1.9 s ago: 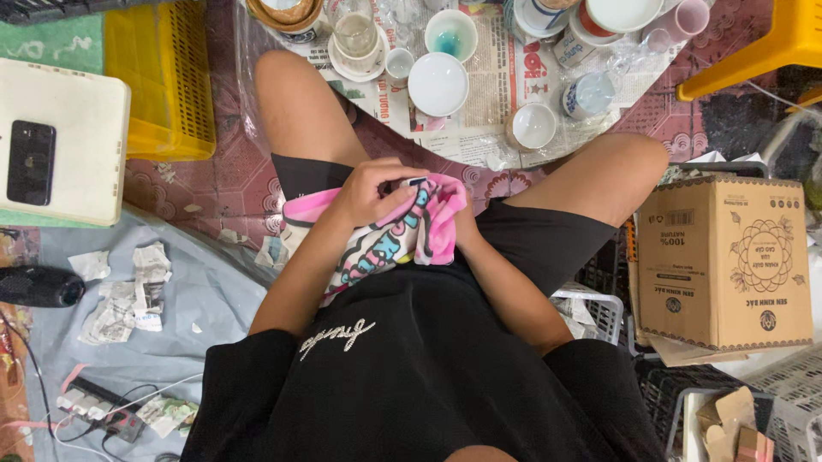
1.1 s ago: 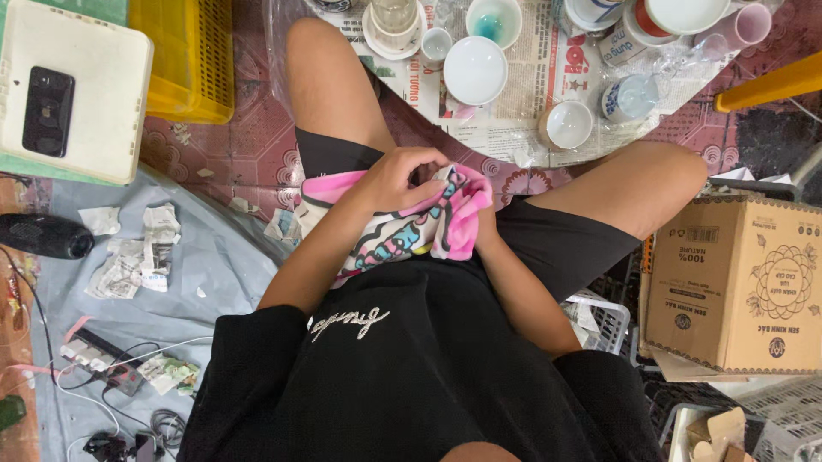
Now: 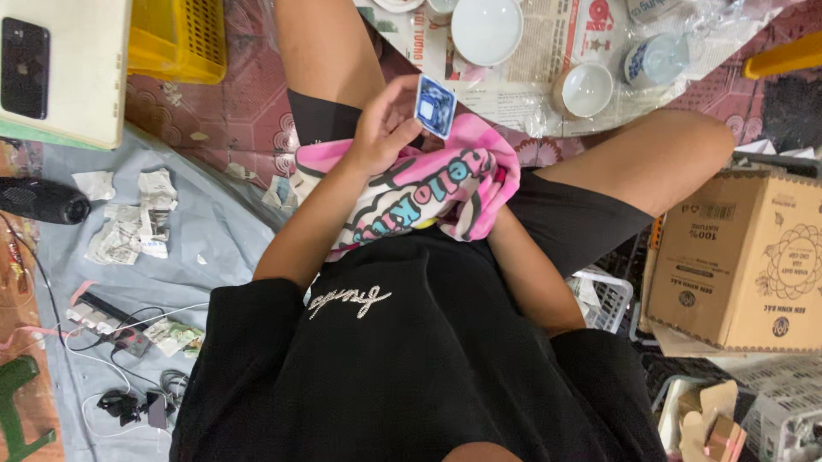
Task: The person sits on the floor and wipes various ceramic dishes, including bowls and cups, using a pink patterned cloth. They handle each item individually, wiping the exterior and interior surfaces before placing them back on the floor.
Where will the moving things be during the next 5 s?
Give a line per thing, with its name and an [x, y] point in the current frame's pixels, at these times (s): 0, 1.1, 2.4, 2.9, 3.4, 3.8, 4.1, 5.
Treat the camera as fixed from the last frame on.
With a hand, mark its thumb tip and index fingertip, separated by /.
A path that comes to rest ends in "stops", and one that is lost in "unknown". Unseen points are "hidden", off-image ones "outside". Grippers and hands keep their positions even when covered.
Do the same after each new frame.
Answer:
pink patterned cloth: [424, 186] [427, 196] [416, 219] [411, 228] [397, 223] [409, 215] [402, 211] [399, 211]
small blue and white square dish: [435, 105] [429, 144] [468, 62] [483, 30] outside outside stops
tan bowl with white interior: [584, 90] [584, 90] [584, 90] [584, 90] [584, 90] [576, 110] [604, 63] [421, 130]
left hand: [418, 120]/[428, 87] [456, 165]/[451, 123] [449, 62]/[460, 37] unknown
right hand: [441, 139]/[451, 119] [479, 151]/[470, 143] [453, 173]/[439, 169] [466, 200]/[450, 191] [451, 200]/[439, 188] [448, 190]/[434, 186] [459, 180]/[444, 172] [414, 204]/[419, 157]

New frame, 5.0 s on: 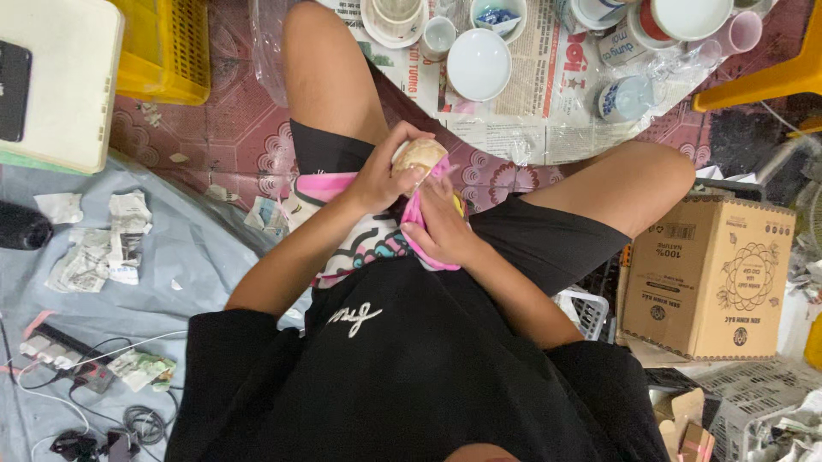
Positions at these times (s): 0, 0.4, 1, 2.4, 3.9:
pink patterned cloth: [392, 235] [406, 223] [399, 218] [397, 210] [395, 219]
left hand: [421, 173]/[426, 141] [401, 131]/[423, 130] [397, 132]/[420, 130] [402, 155]/[414, 117] [425, 183]/[418, 116]
right hand: [406, 228]/[411, 182] [405, 221]/[408, 179] [414, 203]/[407, 169] [414, 180]/[404, 157] [406, 190]/[414, 156]

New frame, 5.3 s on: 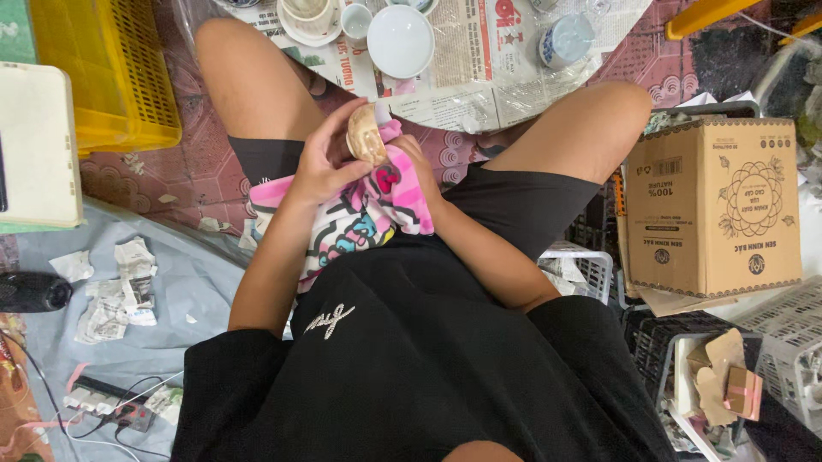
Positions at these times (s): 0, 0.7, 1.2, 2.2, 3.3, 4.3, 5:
tan bowl with white interior: [367, 133] [366, 142] [364, 149] [365, 139] [379, 164] [388, 144] [376, 162]
left hand: [363, 166]/[362, 108] [362, 176]/[363, 110] [335, 153]/[378, 126] [366, 163]/[364, 115] [391, 176]/[371, 127] [371, 145]/[362, 122] [370, 156]/[365, 142]
right hand: [371, 182]/[374, 154] [375, 188]/[376, 166] [373, 194]/[375, 169] [385, 170]/[383, 142] [392, 154]/[408, 149] [381, 156]/[398, 118] [380, 148]/[395, 133]

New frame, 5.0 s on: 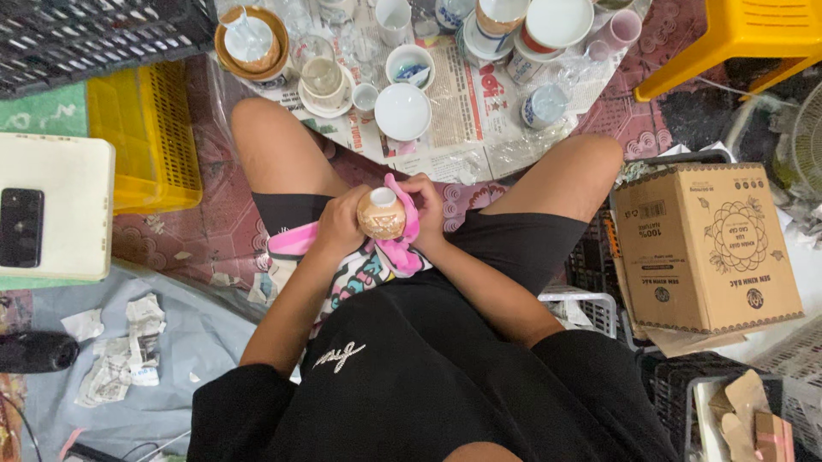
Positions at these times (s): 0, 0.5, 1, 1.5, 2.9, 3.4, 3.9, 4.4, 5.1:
pink patterned cloth: [375, 257] [383, 257] [377, 263] [384, 257] [383, 270] [389, 281] [391, 275] [380, 276] [373, 262]
tan bowl with white interior: [381, 213] [385, 208] [388, 213] [388, 206] [400, 226] [465, 154] [441, 136] [449, 132] [449, 132]
left hand: [376, 208]/[371, 196] [378, 205]/[372, 199] [380, 208]/[380, 194] [378, 205]/[373, 199] [390, 226]/[396, 208] [458, 169]/[449, 198] [443, 145]/[439, 173] [448, 189]/[428, 188] [504, 56]/outside
right hand: [385, 201]/[398, 187] [391, 200]/[405, 187] [382, 207]/[395, 181] [394, 198]/[405, 182] [375, 258]/[376, 217] [387, 282]/[376, 246] [383, 271]/[375, 238] [382, 269]/[376, 241] [355, 261]/[352, 240]

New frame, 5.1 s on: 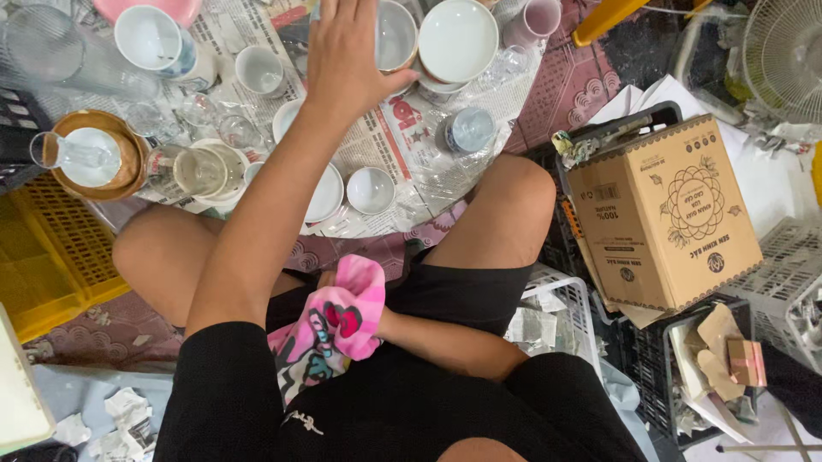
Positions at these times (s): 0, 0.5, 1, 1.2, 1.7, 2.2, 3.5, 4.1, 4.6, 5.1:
pink patterned cloth: [334, 321] [327, 322] [326, 322] [340, 323] [354, 296] [338, 332] [339, 333] [348, 310] [331, 332] [340, 317]
tan bowl with white interior: [392, 36] [381, 60] [368, 90] [292, 225] [314, 309] [323, 293] [322, 285] [328, 278] [311, 303] [327, 290]
right hand: [315, 329]/[306, 303] [320, 312]/[311, 290] [321, 302]/[315, 284] [328, 288]/[322, 271] [353, 255]/[349, 244] [353, 313]/[345, 292] [354, 295]/[346, 290] [367, 262]/[357, 261] [350, 306]/[343, 298] [359, 270]/[348, 267]

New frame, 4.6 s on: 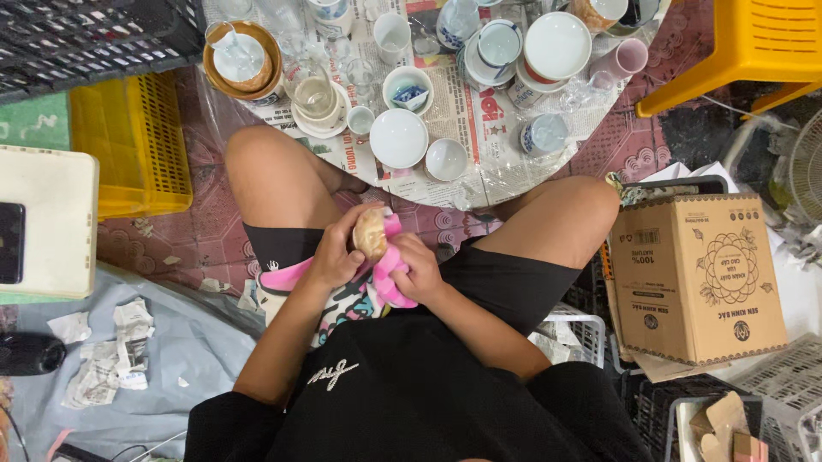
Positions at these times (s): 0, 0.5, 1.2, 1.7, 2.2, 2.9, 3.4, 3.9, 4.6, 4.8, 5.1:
pink patterned cloth: [366, 282] [371, 280] [355, 269] [357, 273] [359, 281] [363, 274] [355, 282] [362, 288] [360, 284] [355, 278] [363, 281]
tan bowl with white interior: [371, 234] [387, 228] [371, 202] [362, 214] [374, 212] [373, 213] [367, 217] [375, 226] [376, 220] [372, 216] [378, 222]
left hand: [362, 258]/[375, 203] [389, 248]/[386, 208] [359, 186]/[387, 190] [366, 248]/[360, 184] [356, 216]/[373, 198] [356, 238]/[366, 191] [352, 230]/[372, 201] [376, 257]/[374, 198] [367, 235]/[382, 205] [371, 243]/[374, 194] [380, 255]/[372, 194]
right hand: [390, 264]/[387, 255] [402, 241]/[392, 236] [379, 246]/[371, 229] [383, 244]/[379, 232] [382, 255]/[378, 240] [381, 246]/[381, 234] [376, 256]/[369, 242] [383, 260]/[384, 247] [384, 259]/[383, 249] [379, 253]/[383, 241] [386, 256]/[388, 239]

